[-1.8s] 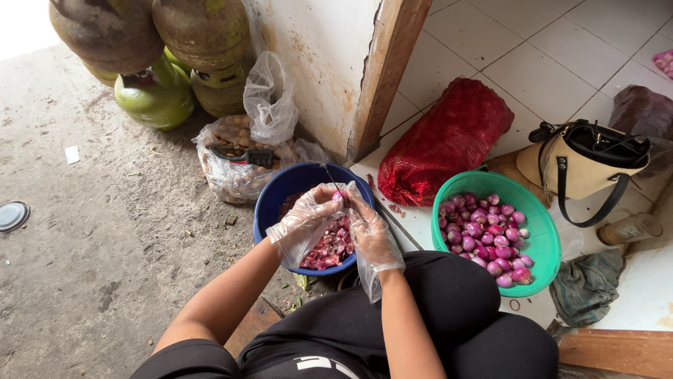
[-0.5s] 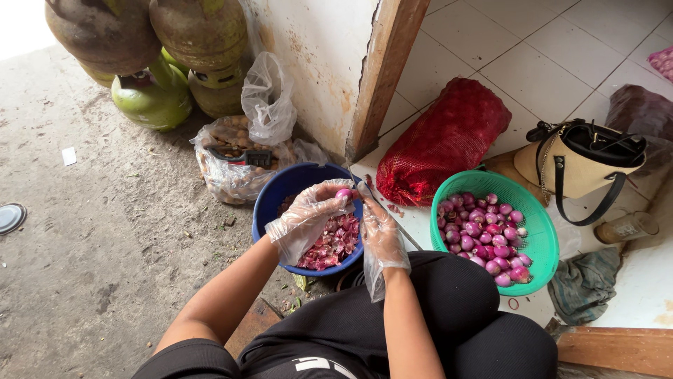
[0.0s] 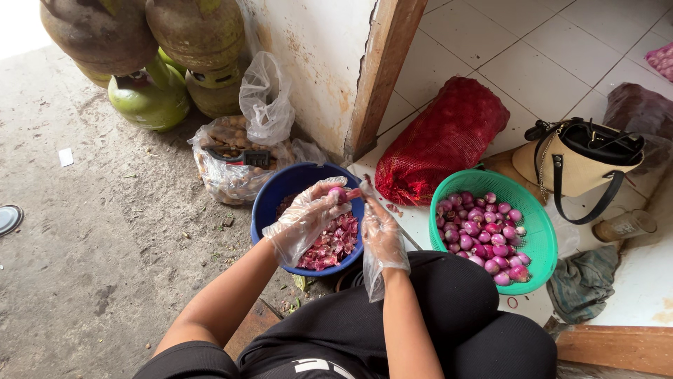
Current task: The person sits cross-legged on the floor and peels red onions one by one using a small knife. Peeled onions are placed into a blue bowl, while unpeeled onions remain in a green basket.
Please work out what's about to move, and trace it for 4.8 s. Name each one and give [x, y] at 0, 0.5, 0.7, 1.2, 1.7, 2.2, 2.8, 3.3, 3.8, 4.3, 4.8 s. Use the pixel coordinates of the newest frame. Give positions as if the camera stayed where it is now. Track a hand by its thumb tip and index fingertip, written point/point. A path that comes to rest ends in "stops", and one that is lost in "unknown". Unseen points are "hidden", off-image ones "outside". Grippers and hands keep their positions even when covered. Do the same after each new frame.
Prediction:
small knife: [363, 191] [344, 187] [336, 185] [334, 187] [341, 187] [341, 186] [344, 185] [353, 191] [351, 188] [339, 188] [349, 186]
left hand: [334, 196]/[339, 186] [323, 195]/[333, 184] [319, 194]/[329, 190] [330, 194]/[330, 192] [336, 196]/[328, 194] [337, 198]/[328, 194] [337, 197]/[328, 193] [333, 196]/[341, 188] [334, 195]/[342, 187] [336, 196]/[344, 193] [340, 198]/[347, 193]
right hand: [364, 211]/[361, 190] [352, 214]/[350, 190] [348, 219]/[344, 193] [348, 216]/[344, 191] [351, 211]/[345, 192] [351, 213]/[344, 193] [353, 213]/[347, 193] [354, 213]/[349, 195] [355, 209]/[348, 191] [351, 215]/[349, 194] [356, 212]/[350, 198]

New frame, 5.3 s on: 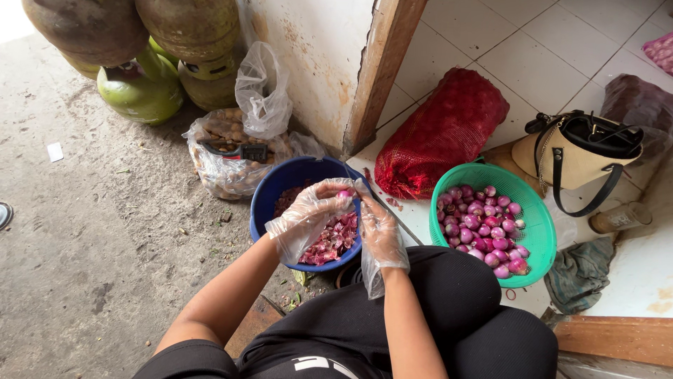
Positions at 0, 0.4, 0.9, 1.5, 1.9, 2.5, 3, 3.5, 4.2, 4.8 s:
small knife: [352, 183] [363, 182] [371, 185] [356, 213] [349, 227] [356, 231] [353, 225] [351, 218] [366, 194] [332, 185]
left hand: [345, 199]/[349, 186] [348, 213]/[351, 192] [332, 199]/[337, 189] [430, 198]/[438, 187] [456, 173]/[454, 162] [400, 183]/[400, 182] [398, 183]/[398, 179] [405, 166]/[408, 163] [335, 189]/[343, 175] [328, 174]/[347, 180]
right hand: [359, 207]/[355, 187] [367, 205]/[363, 186] [370, 203]/[367, 185] [350, 228]/[352, 223] [349, 251]/[358, 243] [363, 236]/[361, 231] [363, 229]/[360, 242] [365, 222]/[359, 228] [363, 214]/[361, 193] [347, 213]/[348, 183]

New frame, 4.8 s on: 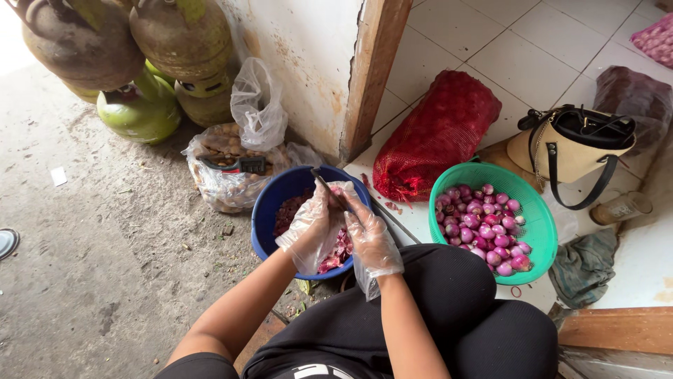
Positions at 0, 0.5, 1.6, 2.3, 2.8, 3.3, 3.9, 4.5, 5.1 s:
small knife: [329, 191] [339, 193] [359, 177] [372, 190] [338, 187] [333, 195] [341, 187] [372, 192] [347, 189]
small red onion: [335, 197] hidden [361, 192] [338, 200] [336, 198] [341, 198] [345, 206] [348, 213] [341, 193]
left hand: [325, 181]/[344, 185] [348, 199]/[351, 195] [353, 174]/[368, 199] [333, 184]/[346, 197] [329, 184]/[345, 189] [337, 188]/[348, 194] [346, 188]/[353, 205] [339, 201]/[354, 214] [335, 195]/[342, 189]
right hand: [345, 217]/[344, 188] [352, 215]/[351, 196] [367, 209]/[365, 211] [374, 207]/[377, 202] [350, 215]/[348, 198] [348, 218]/[349, 189] [354, 213]/[353, 196] [374, 209]/[373, 198] [356, 216]/[356, 197]

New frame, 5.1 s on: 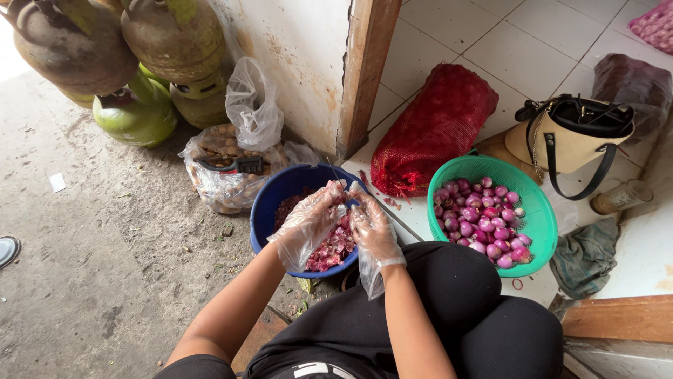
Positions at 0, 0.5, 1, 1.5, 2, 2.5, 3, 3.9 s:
small knife: [343, 186] [351, 188] [354, 183] [353, 178] [355, 173] [355, 182] [355, 184] [368, 173]
left hand: [331, 192]/[338, 186] [339, 190]/[343, 182] [343, 189]/[346, 181] [347, 191]/[349, 186] [349, 189]/[351, 184] [345, 189]/[352, 181] [344, 189]/[346, 185] [329, 185]/[337, 172]
right hand: [353, 213]/[353, 194] [356, 211]/[349, 200] [362, 209]/[359, 193] [361, 208]/[357, 193] [365, 207]/[362, 194] [362, 210]/[356, 191] [359, 207]/[354, 190] [373, 206]/[370, 192]

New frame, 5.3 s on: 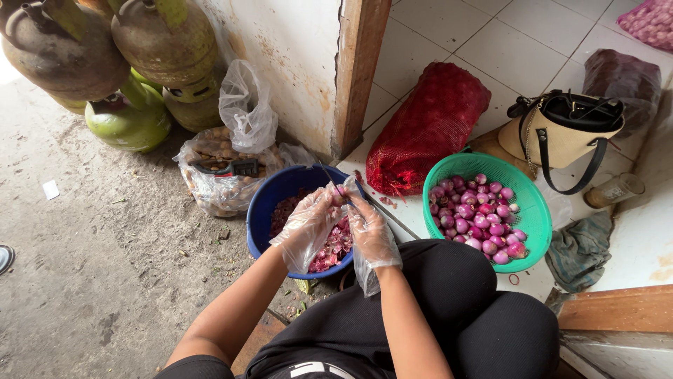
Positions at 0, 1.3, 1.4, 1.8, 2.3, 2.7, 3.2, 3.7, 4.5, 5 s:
small knife: [335, 186] [355, 189] [337, 185] [342, 187] [328, 186] [327, 188] [328, 186] [347, 191] [351, 189] [345, 184]
small red onion: [338, 194] [328, 197] [327, 197] [330, 202] [329, 199] [329, 198] [330, 198] [334, 196] [322, 191] [282, 190]
left hand: [328, 194]/[334, 193] [326, 195]/[333, 187] [326, 197]/[332, 188] [329, 204]/[336, 188] [330, 208]/[333, 185] [331, 206]/[336, 185] [332, 207]/[337, 185] [337, 207]/[342, 185] [318, 193]/[324, 180] [266, 181]/[293, 182]
right hand: [346, 210]/[343, 189] [357, 214]/[355, 193] [351, 214]/[347, 193] [353, 211]/[346, 196] [347, 218]/[343, 196] [345, 214]/[342, 193] [345, 213]/[340, 195] [352, 210]/[348, 197] [356, 211]/[355, 191] [348, 192]/[342, 174]

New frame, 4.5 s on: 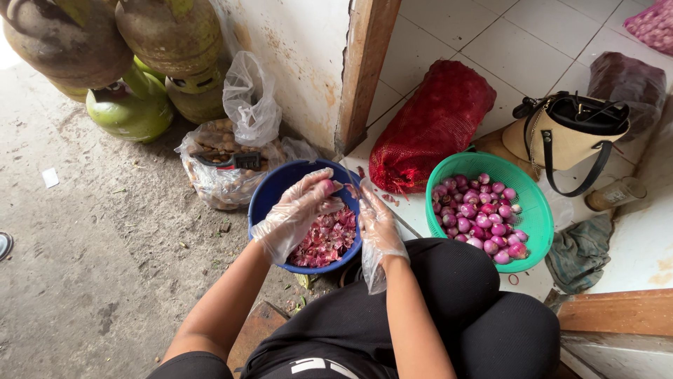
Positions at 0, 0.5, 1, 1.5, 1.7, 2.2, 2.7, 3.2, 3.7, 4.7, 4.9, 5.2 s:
small knife: [355, 185] [350, 180] [403, 143] [382, 134] [355, 153] [320, 153] [287, 160] [293, 165] [291, 173] [286, 169] [284, 172] [283, 175]
small red onion: [327, 186] [287, 185] [251, 184] [207, 154] [169, 129] [279, 167] [302, 174] [304, 183] stops
left hand: [323, 188]/[330, 176] [271, 175]/[298, 177] [223, 174]/[259, 178] [123, 97]/[175, 138] [129, 110]/[183, 140] [263, 157]/[295, 168] [288, 168]/[310, 175] [296, 175]/[309, 185] [298, 178]/[313, 193] [292, 174]/[321, 187] [293, 169]/[318, 188] [293, 174]/[312, 190]
right hand: [359, 208]/[359, 187] [353, 188]/[348, 170] [418, 172]/[409, 160] [389, 156]/[377, 152] [364, 170]/[353, 169] [339, 186]/[325, 156] [313, 186]/[303, 160] [323, 194]/[311, 174] [317, 198]/[308, 178] [310, 194]/[304, 171] stops

